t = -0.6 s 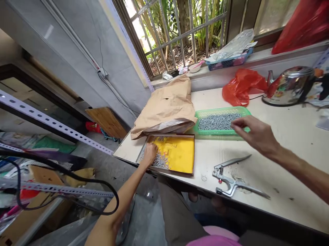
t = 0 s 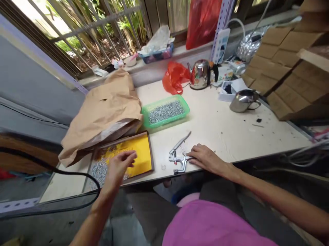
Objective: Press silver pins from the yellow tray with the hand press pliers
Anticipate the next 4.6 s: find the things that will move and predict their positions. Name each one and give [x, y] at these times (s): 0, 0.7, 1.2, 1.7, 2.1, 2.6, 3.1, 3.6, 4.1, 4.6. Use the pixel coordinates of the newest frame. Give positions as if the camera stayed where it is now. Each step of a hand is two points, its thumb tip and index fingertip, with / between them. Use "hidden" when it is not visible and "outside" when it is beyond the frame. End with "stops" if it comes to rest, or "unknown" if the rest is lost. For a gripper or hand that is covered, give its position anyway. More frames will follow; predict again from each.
silver hand press pliers: [182, 157] [184, 157] [185, 157] [184, 156] [192, 153] [190, 150] [181, 156] [183, 148] [179, 167] [179, 159]
left hand: [137, 154]/[137, 154] [181, 165]/[177, 170] [180, 165]/[174, 172] [177, 165]/[174, 174] [190, 159]/[191, 147] [191, 153]/[190, 152] [204, 168]/[202, 157] [214, 195]/[210, 181] [109, 162]/[112, 162] [110, 160]/[111, 160]
right hand: [190, 161]/[187, 158] [195, 157]/[191, 157] [195, 162]/[188, 139] [194, 158]/[192, 146] [196, 159]/[193, 148] [193, 151]/[193, 152] [192, 140]/[193, 141] [178, 172]/[181, 173] [162, 122]/[161, 121] [182, 150]/[180, 149]

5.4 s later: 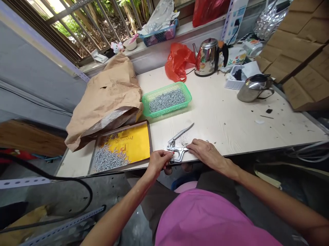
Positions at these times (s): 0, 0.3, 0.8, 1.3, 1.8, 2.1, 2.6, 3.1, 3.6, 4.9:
silver hand press pliers: [179, 148] [180, 148] [180, 147] [180, 148] [188, 145] [188, 142] [186, 139] [176, 145] [176, 139] [179, 147]
left hand: [175, 153]/[172, 157] [176, 155]/[171, 160] [176, 155]/[170, 161] [176, 154]/[169, 160] [187, 151]/[186, 138] [188, 148]/[185, 140] [187, 141]/[182, 138] [203, 158]/[201, 147] [193, 184]/[193, 178] [164, 149]/[164, 151]
right hand: [190, 150]/[188, 151] [190, 150]/[189, 151] [192, 152]/[185, 130] [192, 150]/[189, 138] [194, 152]/[191, 141] [194, 147]/[192, 139] [190, 138]/[191, 136] [187, 128]/[187, 127] [170, 159]/[173, 160] [191, 147]/[190, 150]

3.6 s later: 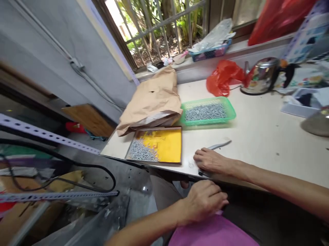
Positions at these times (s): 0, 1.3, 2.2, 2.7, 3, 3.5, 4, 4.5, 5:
silver hand press pliers: [212, 150] [218, 158] [221, 158] [218, 158] [220, 158] [228, 157] [225, 156] [210, 156] [205, 150]
small silver pin: hidden [199, 156] [203, 164] [203, 165] hidden hidden hidden hidden hidden
left hand: [226, 203]/[226, 197] [199, 155]/[196, 157] [207, 164]/[199, 168] [206, 164]/[199, 169] [207, 160]/[204, 157] [220, 163]/[221, 152] [221, 158]/[220, 148] [234, 176]/[234, 163] [178, 162]/[180, 160]
right hand: [200, 168]/[202, 169] [228, 163]/[225, 165] [229, 169]/[226, 166] [224, 166]/[221, 148] [224, 164]/[225, 155] [229, 165]/[229, 155] [227, 159]/[226, 150] [222, 139]/[221, 138] [195, 163]/[195, 166]

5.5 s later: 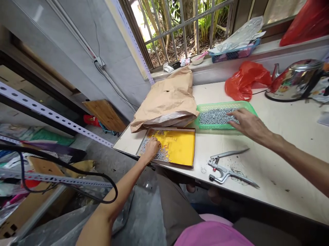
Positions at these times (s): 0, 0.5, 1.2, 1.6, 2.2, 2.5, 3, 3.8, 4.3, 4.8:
silver hand press pliers: [227, 172] [227, 172] [227, 172] [227, 172] [227, 172] [229, 167] [238, 164] [235, 166] [237, 166] [246, 166]
small silver pin: hidden hidden [171, 148] [171, 151] [171, 151] [207, 163] [216, 167] [216, 170] hidden hidden
left hand: [160, 145]/[161, 148] [172, 143]/[171, 144] [175, 148]/[171, 150] [177, 155]/[171, 155] [174, 152]/[171, 151] [212, 164]/[207, 165] [220, 168]/[213, 170] [221, 173]/[213, 173] [220, 167]/[216, 166] [238, 172]/[238, 161]
right hand: [228, 120]/[226, 115] [183, 140]/[182, 140] [173, 145]/[173, 148] [173, 149]/[172, 151] [181, 150]/[178, 148] [225, 160]/[219, 159] [244, 171]/[241, 174] [238, 173]/[233, 153] [239, 172]/[239, 163] [243, 172]/[245, 165]

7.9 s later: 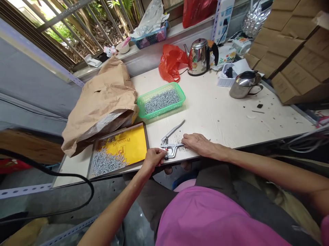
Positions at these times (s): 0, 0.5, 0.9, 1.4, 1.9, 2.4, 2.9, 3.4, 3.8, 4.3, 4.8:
silver hand press pliers: [173, 145] [173, 146] [174, 147] [174, 147] [174, 147] [174, 147] [179, 140] [179, 140] [175, 138] [167, 147] [166, 142]
left hand: [167, 152]/[165, 157] [170, 154]/[166, 159] [170, 156]/[165, 161] [170, 155]/[167, 160] [171, 155]/[167, 161] [167, 152]/[166, 155] [179, 148]/[177, 136] [180, 142]/[178, 141] [181, 147]/[181, 140] [194, 157]/[191, 145] [197, 162]/[192, 149]
right hand: [185, 145]/[186, 146] [186, 146]/[186, 147] [186, 147]/[186, 147] [184, 152]/[175, 131] [184, 149]/[175, 128] [184, 147]/[182, 136] [185, 148]/[182, 136] [183, 140]/[184, 139] [181, 139]/[181, 134] [172, 137]/[171, 138] [158, 156]/[160, 158]

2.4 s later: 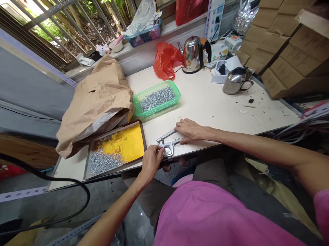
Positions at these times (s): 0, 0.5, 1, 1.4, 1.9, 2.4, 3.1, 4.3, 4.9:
silver hand press pliers: [170, 143] [175, 137] [175, 136] [171, 135] [163, 143] [162, 138] [170, 148] [172, 143] [173, 143]
left hand: [163, 148]/[163, 151] [176, 144]/[174, 132] [176, 138]/[175, 138] [177, 143]/[178, 136] [190, 151]/[188, 141] [193, 157]/[188, 145] [118, 156]/[118, 159] [167, 148]/[166, 152] [170, 150]/[166, 156]
right hand: [180, 143]/[179, 133] [182, 144]/[178, 132] [180, 136]/[181, 135] [178, 136]/[177, 130] [169, 134]/[167, 135] [155, 153]/[157, 155] [160, 117]/[158, 112] [183, 142]/[183, 143] [181, 141]/[182, 140]

